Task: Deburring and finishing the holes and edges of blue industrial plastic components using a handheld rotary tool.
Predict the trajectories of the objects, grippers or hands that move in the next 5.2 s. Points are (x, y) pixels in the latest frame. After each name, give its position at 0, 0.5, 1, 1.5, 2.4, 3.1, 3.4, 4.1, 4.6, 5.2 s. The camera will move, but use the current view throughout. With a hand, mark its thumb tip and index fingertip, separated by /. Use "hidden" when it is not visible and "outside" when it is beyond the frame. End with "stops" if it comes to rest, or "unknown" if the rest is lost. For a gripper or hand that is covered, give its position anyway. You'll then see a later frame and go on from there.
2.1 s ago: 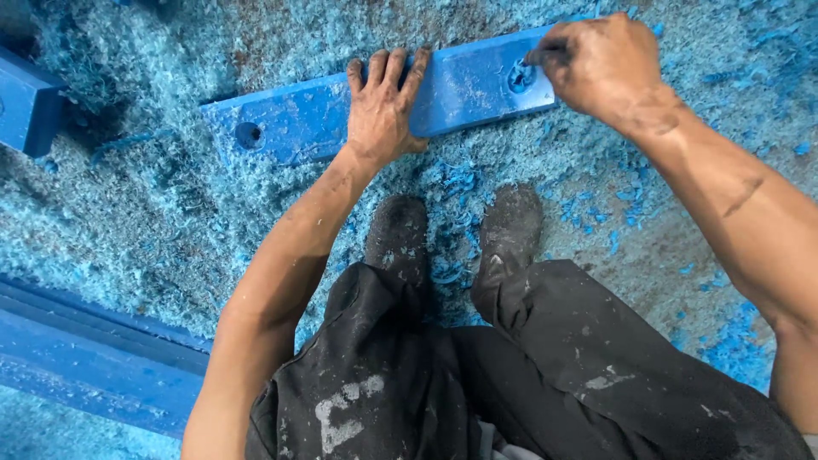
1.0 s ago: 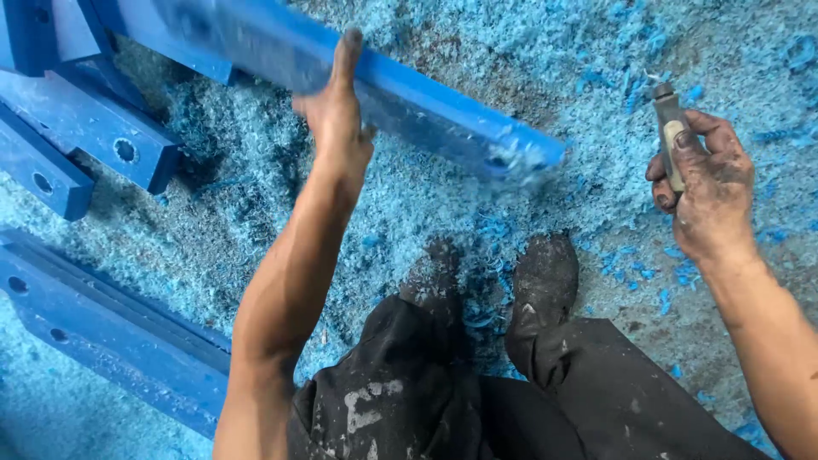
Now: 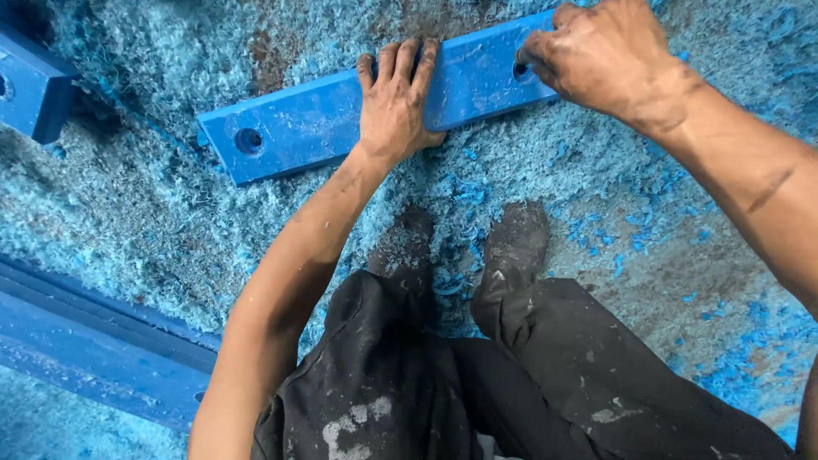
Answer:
gray handheld deburring tool: (534, 54) (538, 105) (555, 37) (608, 76) (693, 115) (628, 147) (632, 144) (627, 125) (677, 152) (659, 77)
blue plastic bar with two holes: outside outside outside outside outside outside outside outside (460, 101) (448, 99)
left hand: (437, 137)/(433, 41) (435, 136)/(431, 36) (431, 134)/(428, 33) (416, 143)/(398, 42) unknown
right hand: (543, 73)/(534, 60) (542, 109)/(536, 96) (550, 45)/(544, 39) (607, 80)/(602, 66) (687, 122)/(687, 100) (632, 159)/(634, 138) (631, 159)/(630, 138) (633, 149)/(631, 113) (672, 161)/(678, 134) (650, 95)/(659, 64)

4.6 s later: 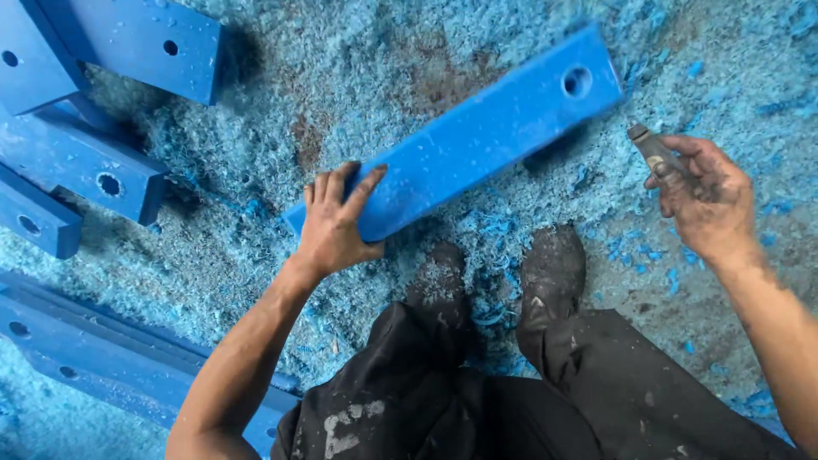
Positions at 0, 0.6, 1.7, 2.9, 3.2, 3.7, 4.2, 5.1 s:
gray handheld deburring tool: (662, 160) (624, 96) (552, 96) (655, 119) (644, 121) (564, 146) (560, 158) (552, 159)
blue plastic bar with two holes: (458, 138) (448, 136) (429, 139) (352, 138) (418, 177) (408, 165) (406, 159) (396, 160)
left hand: (376, 244)/(373, 166) (465, 183)/(448, 108) (461, 174)/(442, 94) (360, 121)/(302, 140) (438, 195)/(405, 149) (449, 203)/(450, 121) (453, 193)/(448, 116) (444, 195)/(446, 112)
right hand: (658, 169)/(661, 143) (619, 113)/(621, 86) (560, 107)/(552, 97) (667, 115)/(665, 97) (644, 128)/(648, 98) (570, 160)/(557, 134) (564, 176)/(559, 155) (558, 161)/(550, 154)

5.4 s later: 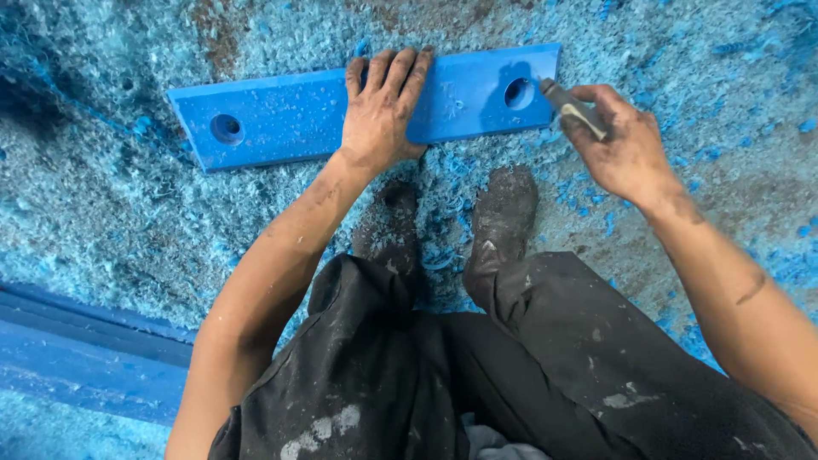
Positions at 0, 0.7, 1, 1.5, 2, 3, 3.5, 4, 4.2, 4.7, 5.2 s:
gray handheld deburring tool: (574, 110) (550, 93) (531, 120) (558, 64) (607, 104) (608, 191) (600, 167) (634, 163) (634, 199) (636, 217) (632, 221)
blue plastic bar with two holes: (368, 107) (360, 111) (362, 107) (359, 100) (374, 148) hidden hidden hidden hidden hidden hidden
blue plastic bar with two holes: hidden hidden hidden hidden hidden hidden hidden outside outside outside (270, 102)
left hand: (416, 154)/(424, 52) (419, 149)/(423, 48) (418, 151)/(424, 46) (414, 147)/(424, 44) (386, 192)/(366, 101) unknown
right hand: (560, 131)/(562, 103) (562, 104)/(567, 91) (538, 133)/(534, 120) (548, 67)/(548, 56) (588, 122)/(605, 100) (593, 201)/(592, 190) (581, 169)/(575, 167) (602, 179)/(595, 188) (612, 213)/(611, 207) (610, 229)/(613, 216) (604, 235)/(607, 226)

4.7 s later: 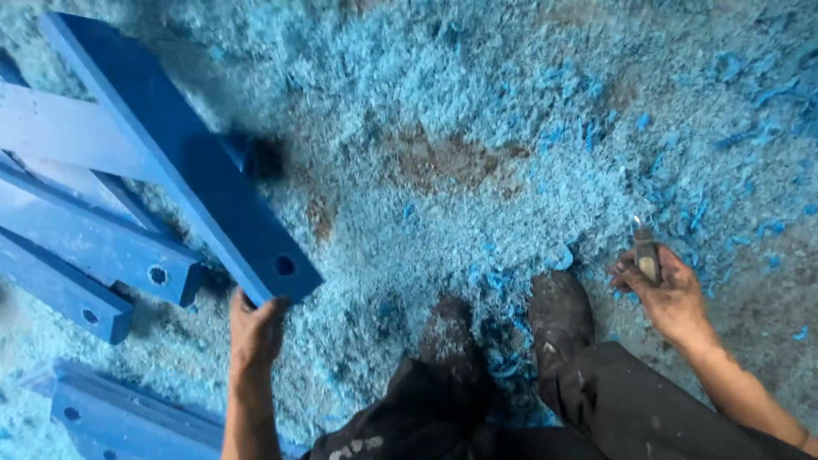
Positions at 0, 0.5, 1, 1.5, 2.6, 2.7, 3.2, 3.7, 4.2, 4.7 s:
gray handheld deburring tool: (647, 253) (633, 255) (641, 254) (629, 212) (520, 150) (523, 150) (527, 188) (528, 152) (570, 178) (617, 175)
blue plastic bar with two holes: (179, 160) (320, 187) (448, 233) (476, 240) (376, 183) (377, 185) (374, 186) (369, 188) (385, 194) (354, 177)
left hand: (275, 293)/(261, 263) (383, 262)/(358, 239) (387, 348)/(389, 304) (479, 306)/(460, 231) (444, 207)/(442, 145) (445, 209)/(442, 147) (445, 205)/(440, 144) (440, 211)/(440, 148) (433, 214)/(420, 142) (334, 139)/(319, 138)
right hand: (623, 267)/(625, 255) (610, 270)/(612, 262) (616, 263)/(620, 257) (612, 231)/(621, 204) (531, 157)/(529, 141) (535, 158)/(533, 142) (544, 199)/(529, 186) (532, 164)/(524, 158) (565, 189)/(566, 167) (617, 187)/(620, 168)

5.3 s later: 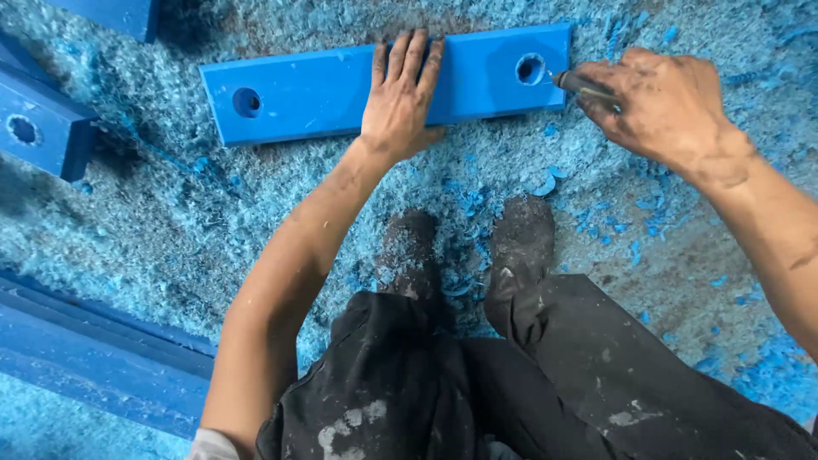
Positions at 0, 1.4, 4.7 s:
gray handheld deburring tool: (588, 88) (514, 65) outside
blue plastic bar with two holes: (387, 84) (368, 73) hidden
left hand: (440, 132)/(437, 38) (430, 114)/(438, 18) (88, 184)/(32, 173)
right hand: (587, 103)/(580, 70) (531, 85)/(512, 68) outside

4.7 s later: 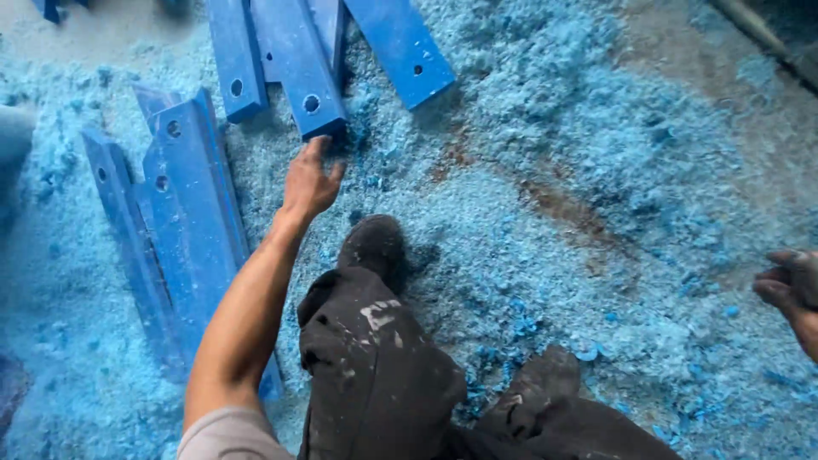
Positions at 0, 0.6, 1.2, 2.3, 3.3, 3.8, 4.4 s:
gray handheld deburring tool: (803, 275) (689, 447) outside (572, 292) (546, 268) (571, 292) (635, 340)
blue plastic bar with two holes: (390, 36) (357, 9) (381, 132) (468, 190) (461, 182) (466, 185) (451, 123)
left hand: (339, 159)/(325, 137) (386, 58)/(415, 35) (429, 174)/(467, 166) (454, 236)/(505, 187) (456, 232)/(510, 184) (458, 234)/(513, 177) (472, 129)/(434, 101)
right hand: (750, 280)/(766, 267) (649, 434)/(667, 424) (602, 451)/(620, 445) (564, 308)/(579, 281) (542, 280)/(544, 263) (579, 300)/(583, 291) (640, 341)/(645, 335)

